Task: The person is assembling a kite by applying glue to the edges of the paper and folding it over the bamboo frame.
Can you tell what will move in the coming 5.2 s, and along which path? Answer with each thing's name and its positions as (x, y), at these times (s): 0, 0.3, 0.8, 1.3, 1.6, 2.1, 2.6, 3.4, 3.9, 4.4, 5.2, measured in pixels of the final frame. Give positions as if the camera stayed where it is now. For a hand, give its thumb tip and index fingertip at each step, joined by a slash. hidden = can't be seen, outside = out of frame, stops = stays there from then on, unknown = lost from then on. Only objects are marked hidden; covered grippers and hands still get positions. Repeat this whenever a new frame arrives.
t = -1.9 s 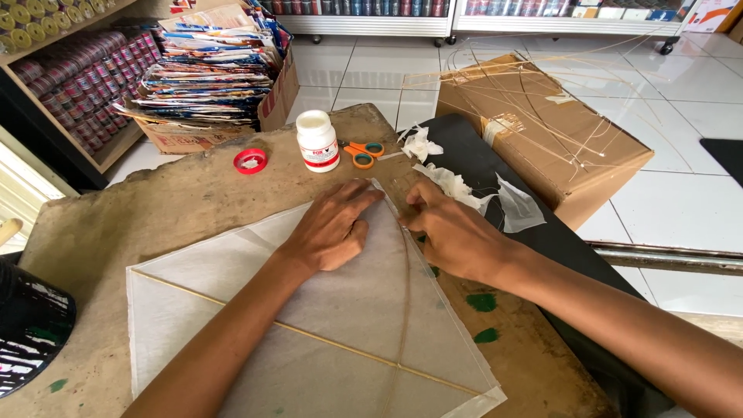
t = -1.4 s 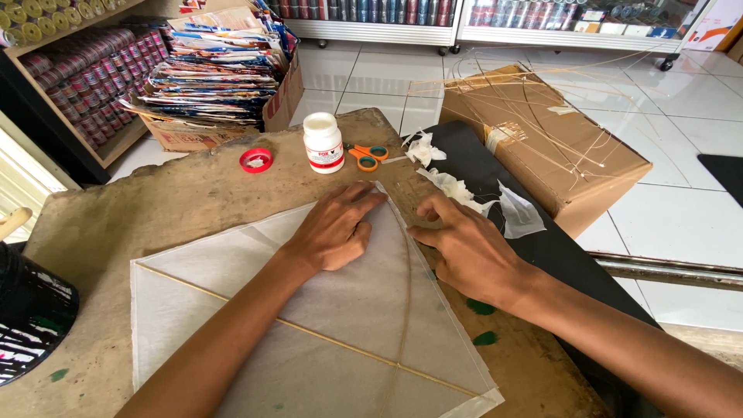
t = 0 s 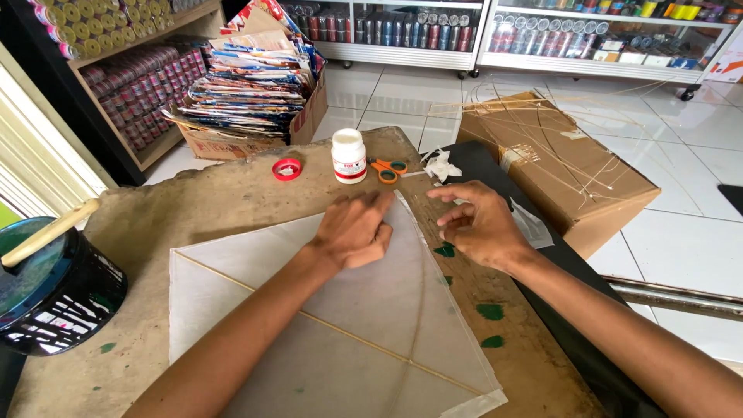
white paper kite with bamboo frame: (325, 324) (303, 318) (303, 318) (303, 318) (303, 318) (303, 318) (303, 318) (321, 326) stops
left hand: (379, 227)/(384, 214) (348, 185)/(341, 168) (353, 173)/(320, 132) (353, 175)/(322, 139) (353, 175)/(324, 140) (352, 173)/(325, 143) (354, 172)/(324, 138) (414, 274)/(428, 258) (397, 271)/(419, 255) (387, 275)/(411, 250) (388, 275)/(423, 265)
right hand: (446, 235)/(430, 195) (435, 193)/(434, 168) (344, 166)/(343, 143) (344, 168)/(345, 153) (346, 169)/(351, 156) (346, 169)/(351, 154) (371, 182)/(369, 157) (439, 277)/(434, 255) (456, 266)/(432, 257) (458, 267)/(430, 258) (461, 272)/(434, 260)

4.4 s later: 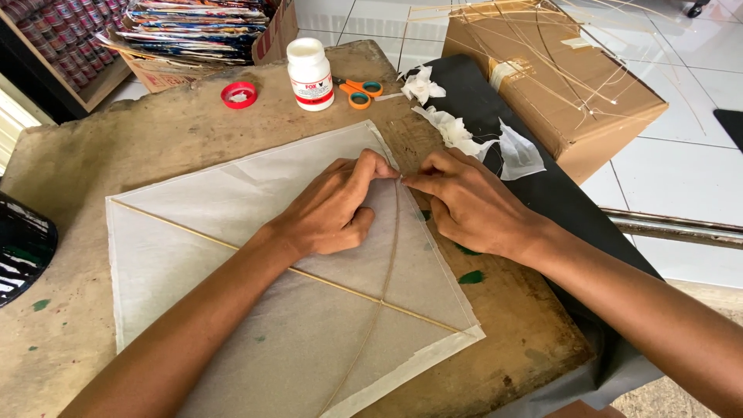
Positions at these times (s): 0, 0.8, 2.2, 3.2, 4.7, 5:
white paper kite with bamboo frame: (290, 268) (290, 269) (291, 269) (295, 266) (273, 260) (273, 260)
left hand: (359, 208)/(385, 178) (359, 208)/(400, 195) (355, 208)/(399, 195) (362, 199)/(388, 201) (314, 96)/(282, 49) (317, 98)/(284, 49)
right hand: (439, 197)/(408, 188) (443, 202)/(413, 190) (460, 225)/(419, 212) (460, 181)/(430, 162) (305, 97)/(307, 78) (304, 97)/(308, 80)

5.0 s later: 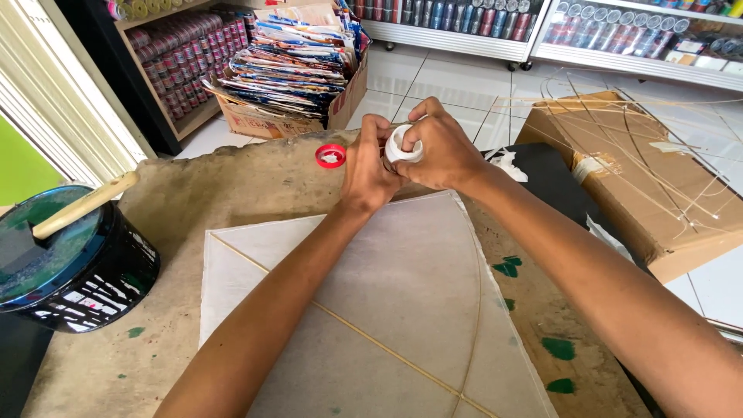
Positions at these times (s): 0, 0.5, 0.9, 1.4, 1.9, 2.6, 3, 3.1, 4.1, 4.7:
white paper kite with bamboo frame: (342, 323) (342, 323) (342, 323) (342, 323) (342, 323) (361, 334) stops
left hand: (407, 171)/(387, 128) (405, 171)/(387, 129) (405, 171)/(388, 129) (407, 174)/(388, 130) (412, 172)/(389, 125) (489, 292)/(488, 281) (462, 299)/(497, 299) (461, 300)/(499, 296) stops
right hand: (398, 170)/(403, 156) (403, 168)/(410, 153) (402, 168)/(409, 151) (403, 169)/(409, 144) (427, 174)/(426, 137) (522, 274)/(506, 254) (540, 316)/(513, 300) (540, 316)/(512, 299) (546, 325)/(509, 316) (552, 338)/(508, 322)

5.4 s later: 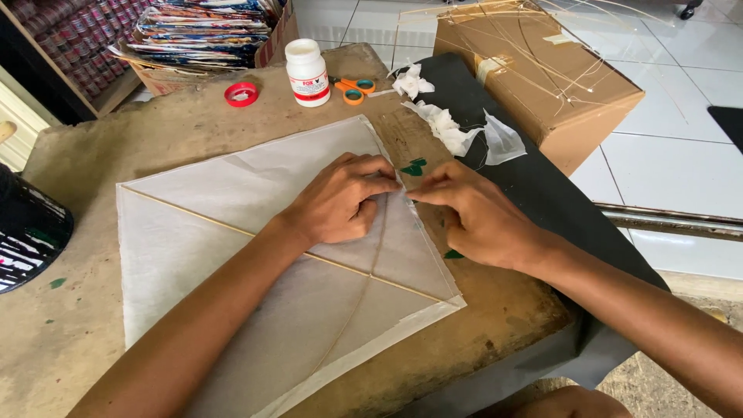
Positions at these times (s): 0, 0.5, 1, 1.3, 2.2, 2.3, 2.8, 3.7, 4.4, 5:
white paper kite with bamboo frame: (293, 250) (291, 249) (291, 249) (290, 248) (286, 254) (285, 255) (281, 255) (261, 258) stops
left hand: (364, 196)/(403, 191) (364, 196)/(402, 193) (365, 197)/(402, 192) (364, 196)/(401, 192) (365, 192)/(386, 179) (367, 193)/(385, 181) (379, 200)/(376, 180) (318, 100)/(274, 45) (311, 97)/(276, 57) (310, 100)/(278, 60)
right hand: (452, 213)/(413, 200) (462, 242)/(420, 228) (459, 227)/(420, 220) (470, 230)/(432, 236) (440, 147)/(415, 135) (432, 138)/(409, 125) (421, 127)/(398, 115) (301, 77)/(298, 53) (309, 89)/(308, 63) (312, 87)/(307, 57)

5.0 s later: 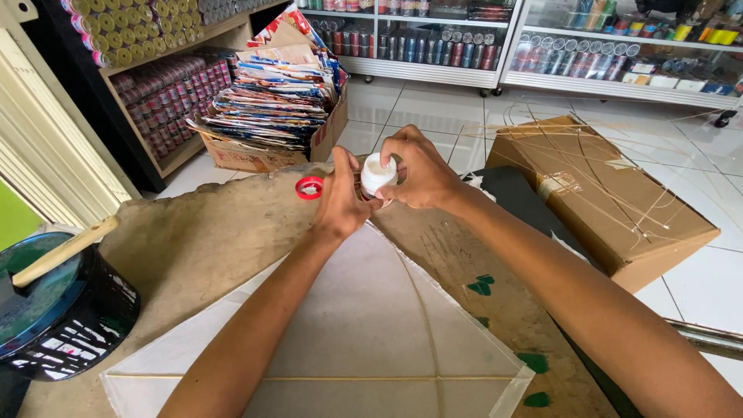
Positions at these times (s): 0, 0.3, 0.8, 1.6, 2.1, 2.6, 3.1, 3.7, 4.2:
white glue jar with red label: (377, 179) (379, 180) (379, 179) (393, 193) stops
left hand: (379, 204)/(356, 169) (379, 204)/(357, 168) (381, 203)/(358, 165) (429, 321)/(462, 325) (430, 338)/(462, 328) (426, 340)/(456, 334) (428, 337)/(453, 339) stops
right hand: (384, 194)/(384, 168) (387, 194)/(385, 172) (400, 201)/(397, 167) (512, 331)/(484, 317) (516, 340)/(478, 321) (515, 347)/(474, 322) (509, 348)/(471, 325) (539, 355)/(498, 349) (522, 353)/(482, 342)

